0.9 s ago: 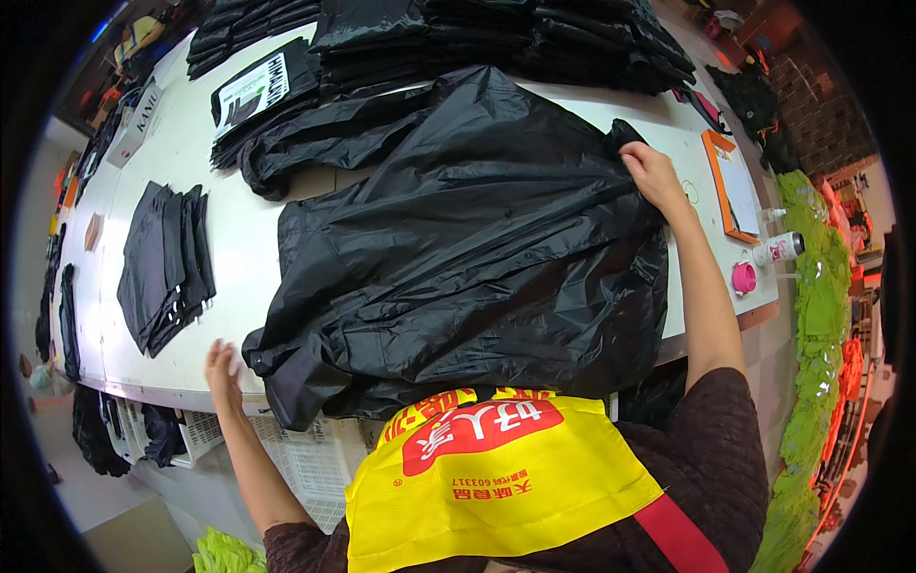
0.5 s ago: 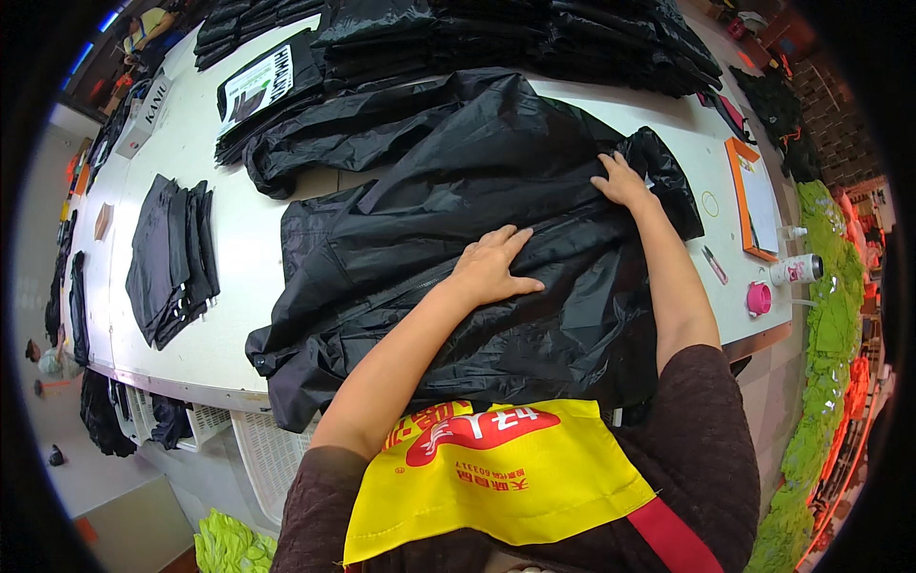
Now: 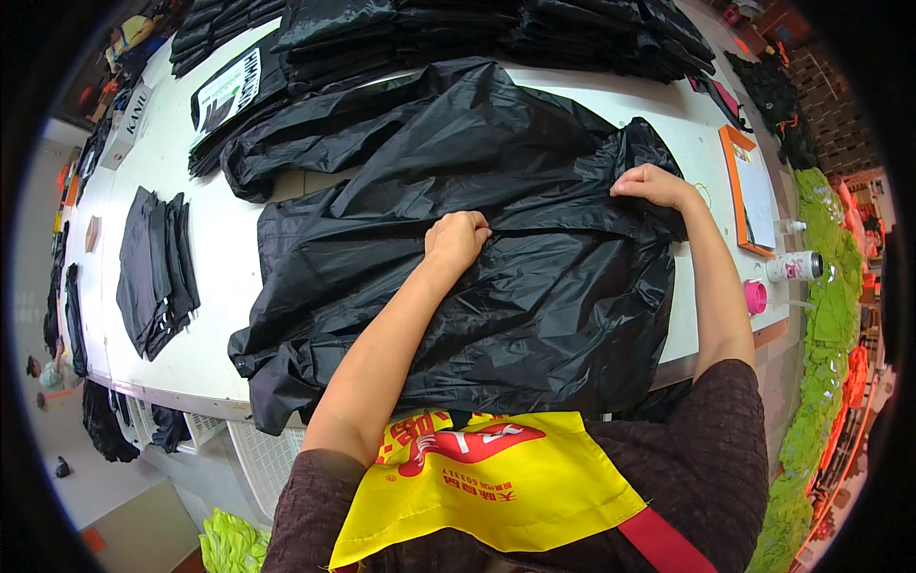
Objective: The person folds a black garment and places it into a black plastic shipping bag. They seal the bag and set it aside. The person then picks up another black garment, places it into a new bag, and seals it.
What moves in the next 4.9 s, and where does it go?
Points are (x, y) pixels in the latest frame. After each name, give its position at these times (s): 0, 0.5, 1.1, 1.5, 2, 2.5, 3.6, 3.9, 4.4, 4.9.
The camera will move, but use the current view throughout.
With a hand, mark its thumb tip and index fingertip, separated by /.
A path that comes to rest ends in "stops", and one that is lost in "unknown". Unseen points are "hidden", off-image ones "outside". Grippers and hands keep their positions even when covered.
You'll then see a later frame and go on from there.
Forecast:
black nylon jacket: (469, 246) (471, 242) (467, 246) (428, 262) (396, 269) (359, 272) (330, 277) (337, 273) (338, 260) (390, 249)
left hand: (487, 232)/(482, 228) (485, 229)/(478, 221) (484, 235)/(467, 226) (452, 244)/(431, 250) (281, 237)/(278, 238) (201, 192)/(183, 180) (245, 345)/(244, 339) (252, 337)/(250, 334) (253, 337)/(250, 340) (244, 341)/(237, 341)
right hand: (618, 195)/(613, 194) (615, 181)/(615, 170) (604, 181)/(615, 180) (558, 175)/(566, 167) (398, 291)/(387, 273) (372, 302)/(374, 280) (354, 284)/(353, 270) (351, 281)/(347, 270) (349, 279)/(355, 266) (389, 293)/(385, 271)

